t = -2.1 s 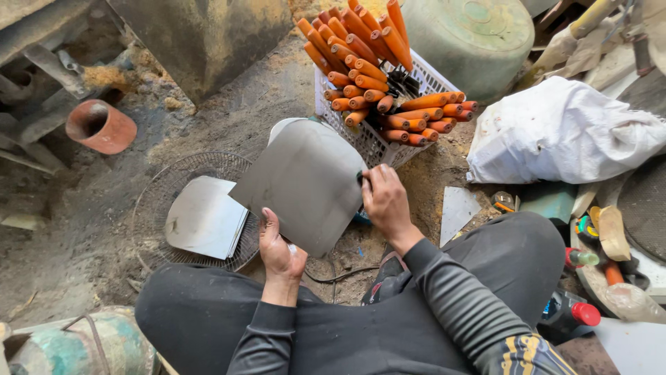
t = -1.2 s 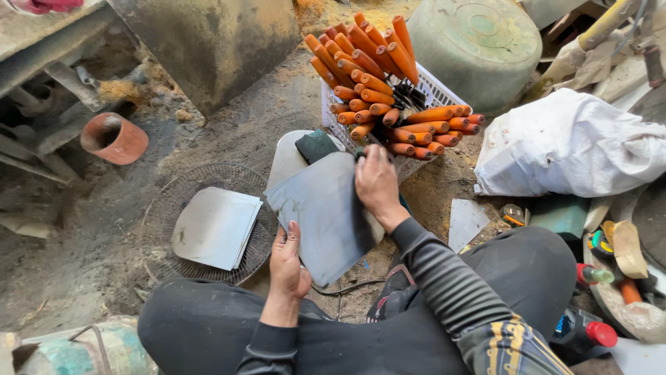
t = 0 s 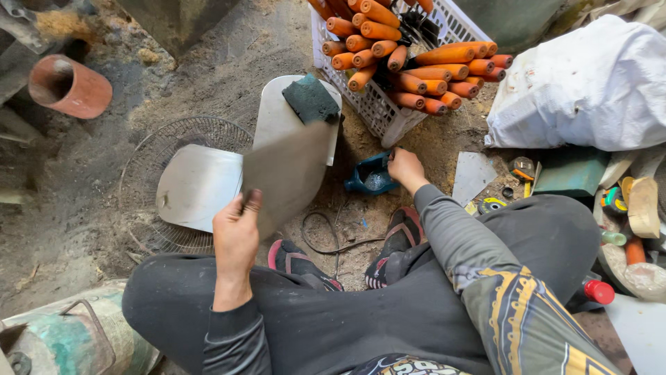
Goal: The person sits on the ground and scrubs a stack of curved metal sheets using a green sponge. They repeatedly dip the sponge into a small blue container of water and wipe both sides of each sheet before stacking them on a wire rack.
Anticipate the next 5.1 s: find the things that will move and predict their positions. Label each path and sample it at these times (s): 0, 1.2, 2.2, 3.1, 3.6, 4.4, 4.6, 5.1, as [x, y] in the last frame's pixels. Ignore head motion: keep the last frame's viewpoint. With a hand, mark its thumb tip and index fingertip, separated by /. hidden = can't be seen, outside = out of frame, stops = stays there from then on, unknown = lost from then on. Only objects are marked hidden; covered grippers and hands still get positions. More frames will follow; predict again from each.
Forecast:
rounded metal sheet: [285, 177] [304, 172] [318, 174] [315, 164] [330, 176] [317, 177] [315, 170] [309, 171]
small green sponge piece: [389, 157] [320, 201] [301, 242] [326, 186] [317, 170] [381, 144] [321, 224] [365, 175]
left hand: [257, 197]/[264, 197] [266, 195]/[281, 184] [271, 202]/[281, 187] [286, 205]/[290, 196] [298, 209]/[301, 196] [287, 208]/[291, 194] [280, 203]/[284, 192] [275, 202]/[278, 192]
right hand: [389, 163]/[389, 161] [329, 202]/[326, 193] [319, 250]/[305, 239] [341, 197]/[333, 186] [338, 176]/[330, 164] [381, 153]/[382, 147] [337, 224]/[329, 213] [369, 188]/[364, 178]

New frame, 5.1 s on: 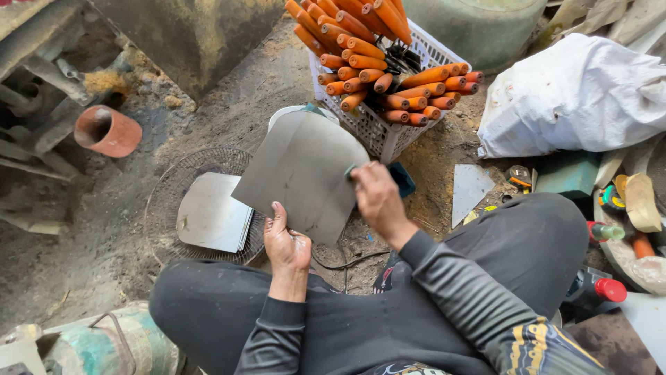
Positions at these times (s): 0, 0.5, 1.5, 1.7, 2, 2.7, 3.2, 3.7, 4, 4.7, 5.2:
rounded metal sheet: [304, 175] [282, 172] [330, 195] [340, 199] [337, 199] [339, 195] [336, 194] [327, 193] [324, 189] [328, 189] [312, 187]
small green sponge piece: [352, 173] [318, 232] [341, 149] [362, 143] [356, 148] [270, 199] [271, 165] [317, 137] [268, 194] [284, 204] [360, 168]
left hand: [274, 203]/[278, 195] [257, 204]/[260, 195] [296, 209]/[303, 202] [306, 211]/[313, 201] [326, 230]/[320, 205] [314, 227]/[309, 205] [314, 228]/[308, 208] [314, 234]/[300, 201] [304, 223]/[296, 199] [310, 227]/[299, 202] [304, 233]/[290, 202]
right hand: [356, 185]/[351, 176] [330, 245]/[320, 233] [345, 156]/[343, 150] [365, 141]/[368, 138] [360, 148]/[361, 146] [285, 196]/[281, 191] [272, 175]/[272, 169] [317, 139]/[320, 136] [288, 190]/[283, 184] [300, 203]/[296, 196] [362, 169]/[367, 170]

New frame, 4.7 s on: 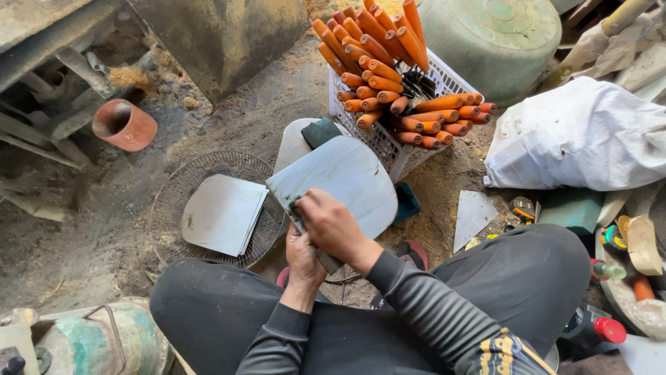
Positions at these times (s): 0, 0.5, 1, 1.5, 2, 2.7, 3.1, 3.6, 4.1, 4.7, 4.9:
rounded metal sheet: [335, 198] [319, 195] [325, 199] [330, 204] [339, 201] [254, 225] [217, 216] stops
rounded metal sheet: [298, 142] [298, 142] [298, 142] [298, 142] [298, 142] [298, 142] [298, 142] [298, 142] [298, 142] [333, 137] [324, 139]
small green sponge piece: [296, 206] [370, 179] [289, 222] [313, 159] [302, 190] [352, 188] [354, 190] [382, 172] [428, 173] [396, 197] [392, 199]
left hand: [316, 232]/[308, 207] [310, 238]/[299, 206] [306, 236]/[300, 211] [315, 245]/[306, 212] [320, 237]/[314, 214] [234, 243]/[240, 240] [224, 224]/[235, 215] [287, 199]/[293, 197] [311, 188]/[319, 194] [302, 179]/[300, 177] [298, 180]/[293, 174]
right hand: [311, 207]/[308, 200] [372, 181]/[377, 182] [303, 220]/[298, 211] [320, 164]/[320, 157] [311, 193]/[311, 191] [357, 192]/[361, 188] [356, 191]/[360, 187] [386, 175]/[389, 171] [431, 174]/[436, 171] [402, 199]/[399, 195] [396, 201]/[397, 193]

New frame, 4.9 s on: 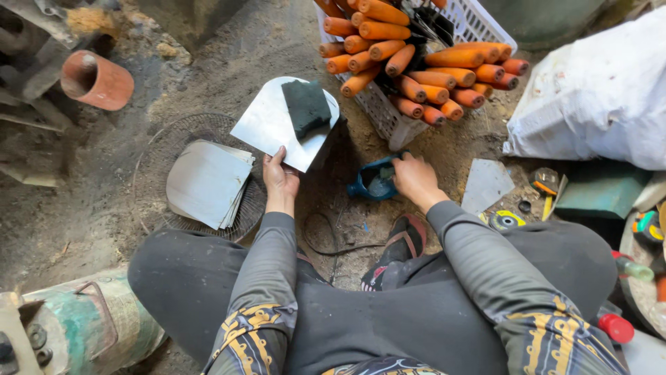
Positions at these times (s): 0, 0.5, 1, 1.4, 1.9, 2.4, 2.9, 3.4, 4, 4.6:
rounded metal sheet: [283, 124] [264, 149] [258, 158] [241, 163] [246, 163] [244, 162] [241, 154] [239, 147] [243, 161] [278, 163]
large dark green sponge block: [306, 108] [291, 142] [230, 169] [284, 132] [242, 183] [241, 187] [210, 123] [286, 127] [287, 177] [322, 132]
left hand: [283, 148]/[278, 141] [268, 178]/[263, 165] [243, 182]/[243, 170] [239, 178]/[245, 171] [227, 175]/[235, 159] [224, 172]/[258, 159] [243, 161]/[235, 144] [243, 163]/[233, 146] [260, 156]/[241, 148] [283, 170]/[291, 150]
right hand: [392, 175]/[394, 165] [284, 160]/[306, 117] [257, 181]/[239, 155] [297, 152]/[293, 129] [270, 203]/[262, 175] [273, 207]/[262, 179] [237, 139]/[224, 115] [295, 147]/[295, 126] [312, 194]/[308, 158] [344, 151]/[332, 120]

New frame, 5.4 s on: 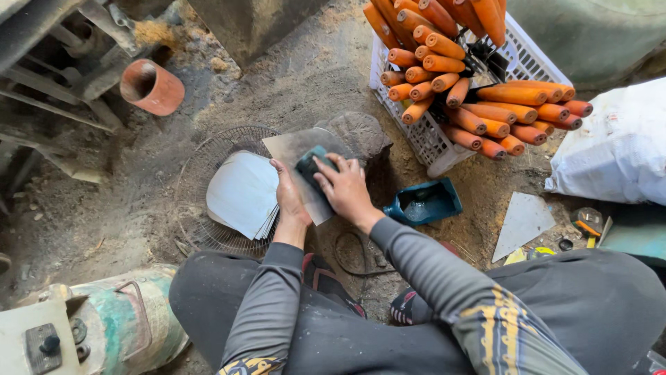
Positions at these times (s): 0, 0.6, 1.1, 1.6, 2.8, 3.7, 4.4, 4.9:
rounded metal sheet: [310, 169] [316, 168] [316, 172] [317, 169] [314, 164] [327, 172] [343, 179] [312, 168]
large dark green sponge block: [314, 169] [324, 196] [357, 179] [298, 131] [330, 126] [365, 184] [395, 156] [314, 198]
left hand: [272, 163]/[303, 159] [276, 160]/[285, 160] [276, 162]/[282, 158] [281, 156]/[282, 148] [289, 147]/[283, 138] [308, 154]/[268, 142] [326, 179]/[327, 171] [283, 159]/[291, 160]
right hand: [320, 180]/[318, 162] [327, 208]/[330, 193] [349, 188]/[353, 175] [299, 140]/[299, 122] [327, 136]/[330, 124] [367, 205]/[362, 171] [383, 171]/[401, 138] [318, 203]/[323, 176]

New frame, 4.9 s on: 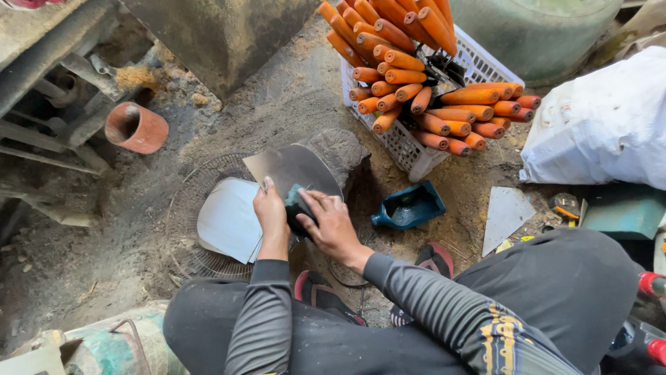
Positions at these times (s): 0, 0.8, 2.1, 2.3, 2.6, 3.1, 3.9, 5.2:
rounded metal sheet: [296, 182] [296, 176] [298, 175] [307, 179] [312, 180] [300, 186] [298, 175] [301, 183]
small green sponge piece: hidden hidden hidden hidden hidden hidden [406, 198] [386, 182]
large dark green sponge block: [299, 209] [278, 168] outside [649, 328] [597, 352] hidden hidden hidden
left hand: [266, 176]/[275, 176] [249, 176]/[271, 165] [284, 177]/[286, 174] [294, 179]/[294, 175] [301, 184]/[301, 181] [285, 182]/[286, 177] [286, 168]/[285, 179] [278, 194]/[284, 183]
right hand: [303, 214]/[305, 187] [277, 187]/[270, 167] outside [665, 308]/[661, 306] [606, 335]/[611, 347] [627, 290]/[591, 288] [401, 195]/[414, 195] [396, 192]/[386, 178]

